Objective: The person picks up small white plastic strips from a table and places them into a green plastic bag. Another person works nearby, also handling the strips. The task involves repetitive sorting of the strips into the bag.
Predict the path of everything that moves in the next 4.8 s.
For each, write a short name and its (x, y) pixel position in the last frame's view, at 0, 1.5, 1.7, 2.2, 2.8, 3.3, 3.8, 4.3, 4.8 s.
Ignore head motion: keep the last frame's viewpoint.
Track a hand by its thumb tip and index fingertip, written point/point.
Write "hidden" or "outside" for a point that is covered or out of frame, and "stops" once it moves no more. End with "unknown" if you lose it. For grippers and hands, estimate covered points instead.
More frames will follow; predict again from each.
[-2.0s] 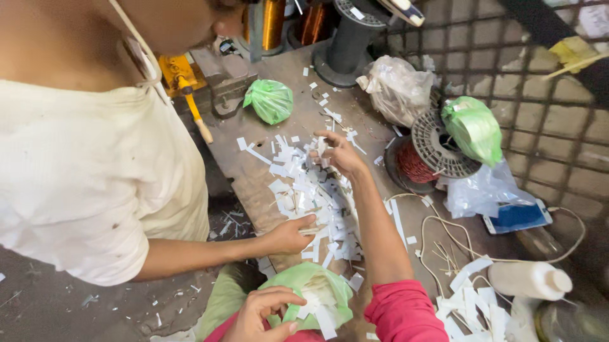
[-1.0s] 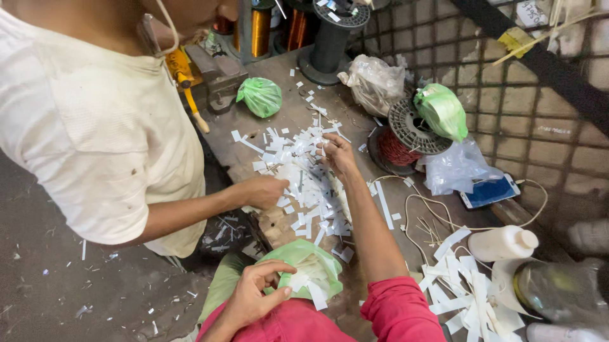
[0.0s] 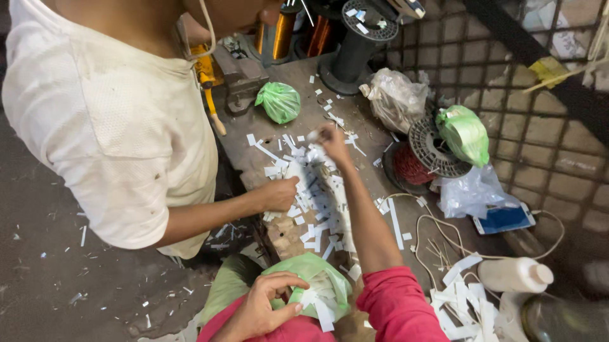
open green plastic bag of white strips: (310, 287) (302, 269) (311, 276) (302, 271) (312, 284) (316, 292) (307, 284) (317, 285) (315, 284)
left hand: (299, 307)/(306, 289) (363, 259)/(368, 274) (346, 288)/(353, 288) (318, 308)/(330, 297) (294, 306)/(301, 286) (304, 309)/(309, 289) (299, 311)/(305, 290) (304, 307)/(311, 287) (302, 307)/(308, 288)
right hand: (316, 137)/(316, 126) (279, 143)/(281, 140) (272, 134)/(273, 129) (263, 148)/(253, 143) (319, 202)/(305, 187) (320, 176)/(315, 164) (258, 117)/(268, 99) (361, 115)/(360, 111) (310, 159)/(307, 151)

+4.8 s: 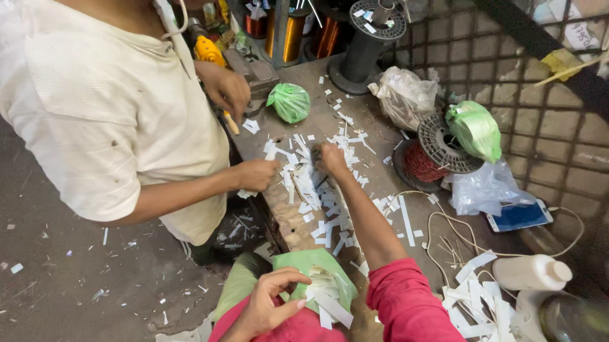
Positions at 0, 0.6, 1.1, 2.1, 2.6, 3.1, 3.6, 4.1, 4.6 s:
left hand: (302, 304)/(309, 285) (301, 305)/(308, 287) (304, 308)/(312, 289) (304, 309)/(313, 291) (304, 310)/(313, 291) (302, 312)/(313, 292) (305, 317)/(315, 296) stops
right hand: (316, 159)/(313, 151) (330, 144)/(331, 137) (357, 178)/(354, 164) (482, 285)/(487, 292) (496, 285)/(500, 287) (372, 247)/(369, 240) (316, 238)/(305, 211) (360, 222)/(361, 202) (332, 160)/(330, 150)

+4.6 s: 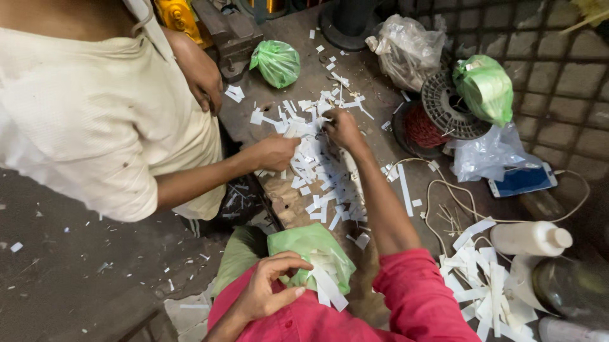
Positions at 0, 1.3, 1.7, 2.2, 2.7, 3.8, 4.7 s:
open green plastic bag of white strips: (312, 258) (318, 258) (313, 256) (311, 257) (310, 259) (303, 242) (312, 245)
left hand: (300, 293)/(309, 271) (307, 298)/(316, 275) (299, 295)/(309, 272) (298, 293)/(308, 270) (296, 293)/(306, 270) (286, 284)/(295, 261) (297, 287)/(306, 265)
right hand: (325, 126)/(322, 114) (307, 143)/(311, 127) (310, 154)/(328, 123) (299, 134)/(304, 129) (298, 135)/(302, 129) (282, 73)/(281, 69) (316, 127)/(308, 113)

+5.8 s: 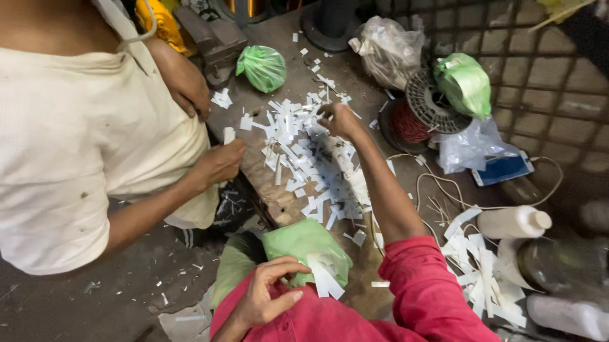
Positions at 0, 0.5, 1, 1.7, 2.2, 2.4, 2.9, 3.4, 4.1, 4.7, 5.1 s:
open green plastic bag of white strips: (308, 253) (305, 273) (297, 277) (307, 272) (305, 267) (303, 266) (303, 269) (270, 279) (283, 267) (283, 250) (292, 254)
left hand: (298, 296)/(306, 272) (284, 308)/(296, 277) (278, 307)/(291, 277) (281, 305)/(297, 273) (283, 306)/(300, 275) (282, 305)/(299, 274) (290, 304)/(304, 275) (278, 284)/(291, 264) (273, 311)/(293, 282) (283, 286)/(294, 270) (281, 296)/(303, 270)
right hand: (319, 122)/(317, 113) (301, 142)/(301, 137) (319, 137)/(316, 132) (329, 140)/(329, 141) (319, 160)/(307, 150) (318, 161)/(309, 154) (323, 174)/(322, 168) (324, 162)/(323, 154) (272, 87)/(273, 76) (259, 54)/(250, 42) (356, 55)/(309, 43)

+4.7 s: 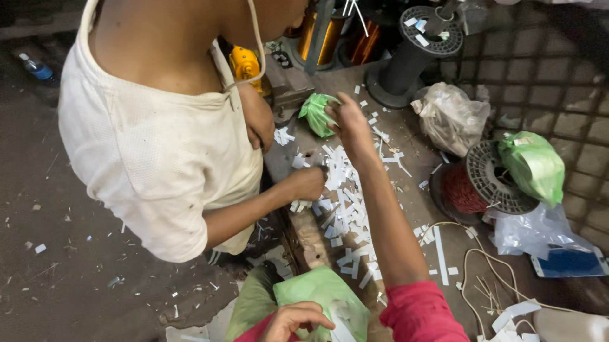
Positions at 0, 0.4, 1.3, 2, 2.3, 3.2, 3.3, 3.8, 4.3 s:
open green plastic bag of white strips: (324, 302) (335, 311) (331, 334) outside outside outside outside (362, 324) (366, 331)
left hand: (317, 341)/(330, 327) outside/(342, 331) outside/(330, 338) outside outside outside outside/(350, 336) outside/(340, 318) outside/(348, 329)
right hand: (346, 110)/(337, 97) (443, 133)/(395, 110) (321, 208)/(317, 189) (357, 248)/(360, 230) (367, 257)/(366, 239) (389, 246)/(387, 233) (392, 235)/(390, 217) (393, 218)/(393, 209) (337, 219)/(330, 206)

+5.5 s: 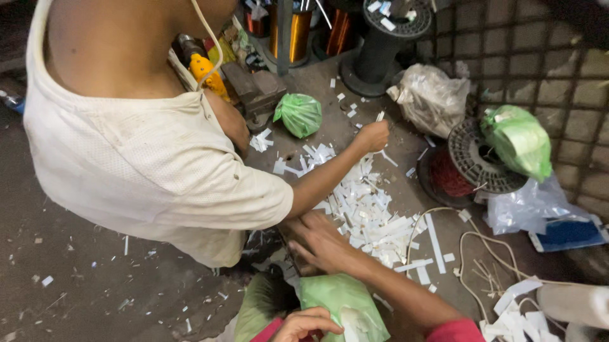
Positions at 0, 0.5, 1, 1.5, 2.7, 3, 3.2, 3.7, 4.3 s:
open green plastic bag of white strips: (341, 308) (352, 313) (343, 314) (324, 293) (311, 314) (303, 309) (279, 301) (259, 300) (313, 315)
left hand: (323, 340)/(337, 332) outside/(342, 315) (313, 306)/(328, 300) (307, 292)/(319, 287) (307, 310)/(302, 269) (280, 315)/(270, 274) (264, 318)/(257, 279) (252, 322)/(246, 292) outside/(300, 300)
right hand: (296, 248)/(290, 225) (496, 263)/(454, 117) outside/(542, 136) outside/(597, 200) (531, 248)/(482, 188) (511, 244)/(482, 199) (455, 245)/(426, 215) (359, 239)/(333, 208) (394, 291)/(379, 236)

